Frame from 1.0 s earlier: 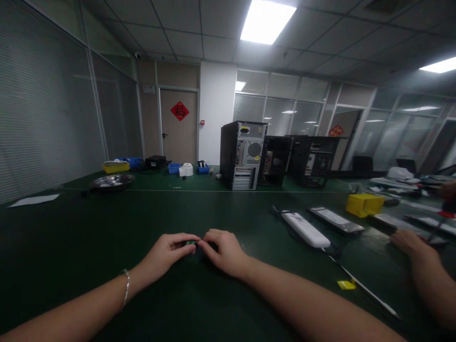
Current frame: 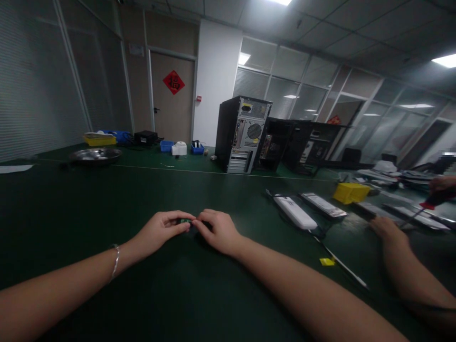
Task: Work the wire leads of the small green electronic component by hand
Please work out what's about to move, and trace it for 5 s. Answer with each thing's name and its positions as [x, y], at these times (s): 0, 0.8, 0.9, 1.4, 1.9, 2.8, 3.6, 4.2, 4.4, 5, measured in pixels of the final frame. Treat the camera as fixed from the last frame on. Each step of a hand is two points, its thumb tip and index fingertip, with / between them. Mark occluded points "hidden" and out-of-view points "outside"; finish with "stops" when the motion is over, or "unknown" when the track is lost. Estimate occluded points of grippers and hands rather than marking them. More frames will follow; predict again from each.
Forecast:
small green and black electronic component: [187, 223] [188, 223] [187, 225] [185, 216] [186, 219] [184, 225] [183, 228] [186, 233] stops
small screwdriver with dark handle: hidden [201, 223] [200, 225] [203, 224] [204, 226] [203, 230] stops
left hand: [191, 226]/[197, 218] [186, 223]/[195, 215] [186, 224]/[195, 217] [185, 219]/[192, 209] [186, 225]/[189, 212] [190, 228]/[188, 219] [188, 232]/[193, 222] [194, 240]/[196, 235] [193, 247]/[194, 229] [191, 243]/[193, 230]
right hand: [196, 223]/[197, 229] [197, 226]/[196, 229] [197, 228]/[195, 230] [200, 228]/[199, 231] [201, 229]/[199, 231] [202, 231]/[199, 232] [195, 231]/[194, 235] [199, 240]/[186, 228] [198, 242]/[183, 232] [196, 239]/[187, 228]

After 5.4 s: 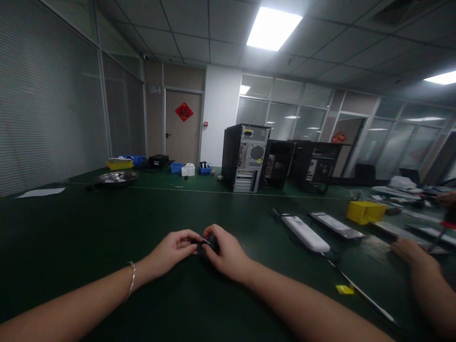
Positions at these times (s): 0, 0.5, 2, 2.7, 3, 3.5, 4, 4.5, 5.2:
small green and black electronic component: [199, 246] [196, 246] [190, 238] [190, 241] [191, 241] [190, 236] [188, 234] [187, 232] [191, 233]
left hand: [200, 248]/[204, 242] [200, 249]/[203, 245] [196, 241]/[202, 234] [195, 246]/[202, 239] [197, 246]/[202, 238] [195, 239]/[199, 232] [195, 238]/[196, 231] [193, 237]/[198, 227] [194, 238]/[200, 229]

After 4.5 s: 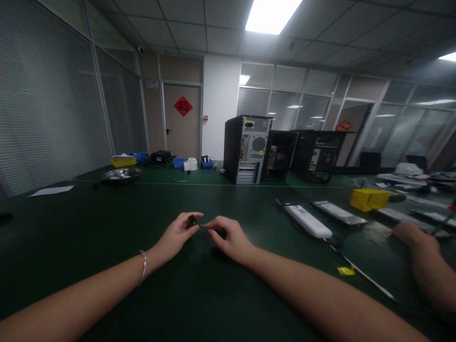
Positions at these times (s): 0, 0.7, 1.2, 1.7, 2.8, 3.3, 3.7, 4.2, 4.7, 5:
small green and black electronic component: [192, 221] [197, 223] [201, 228] [202, 232] [201, 246] [202, 244] [201, 241] [202, 236] [203, 231] [204, 232]
left hand: [199, 226]/[202, 217] [199, 227]/[205, 219] [201, 230]/[207, 223] [201, 232]/[208, 227] [208, 256]/[202, 244] [207, 257]/[211, 243] [206, 253]/[212, 237] [206, 244]/[209, 234] [205, 242]/[210, 225] [206, 242]/[210, 226]
right hand: [212, 233]/[206, 230] [212, 232]/[207, 228] [212, 234]/[207, 231] [214, 229]/[209, 227] [216, 253]/[209, 238] [215, 254]/[212, 243] [214, 252]/[211, 239] [211, 245]/[209, 231] [209, 240]/[209, 222] [209, 241]/[206, 223]

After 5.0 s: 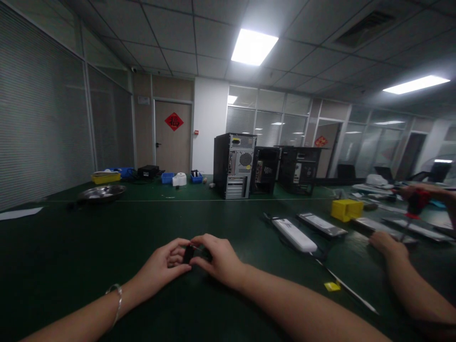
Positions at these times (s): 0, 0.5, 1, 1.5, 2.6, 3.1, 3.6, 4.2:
left hand: [191, 266]/[196, 247] [191, 266]/[195, 247] [192, 267]/[195, 246] [192, 262]/[197, 245] [191, 260]/[196, 253] [192, 261]/[195, 255] stops

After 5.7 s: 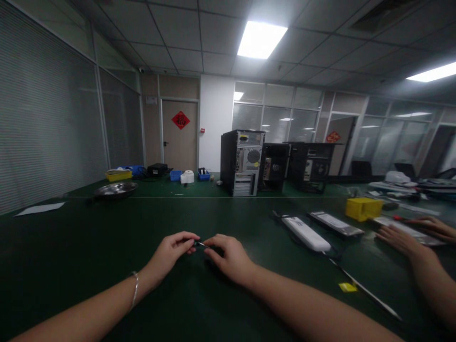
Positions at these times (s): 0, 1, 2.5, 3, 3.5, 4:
small green and black electronic component: [195, 243] [195, 246] [196, 240] [202, 250] stops
left hand: [196, 241]/[200, 238] [195, 244]/[200, 243] [193, 240]/[197, 234] [205, 252]/[210, 242] [203, 254]/[206, 244] [205, 256]/[205, 245]

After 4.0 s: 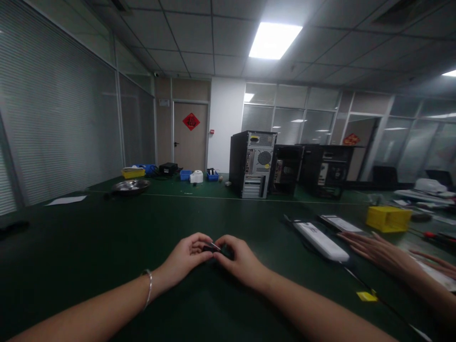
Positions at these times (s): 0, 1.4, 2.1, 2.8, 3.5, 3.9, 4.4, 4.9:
left hand: [215, 254]/[215, 244] [213, 253]/[215, 245] [210, 249]/[214, 237] [211, 249]/[213, 242] [212, 246]/[215, 243] [211, 245]/[214, 243] [213, 251]/[213, 249] [212, 247]/[216, 243]

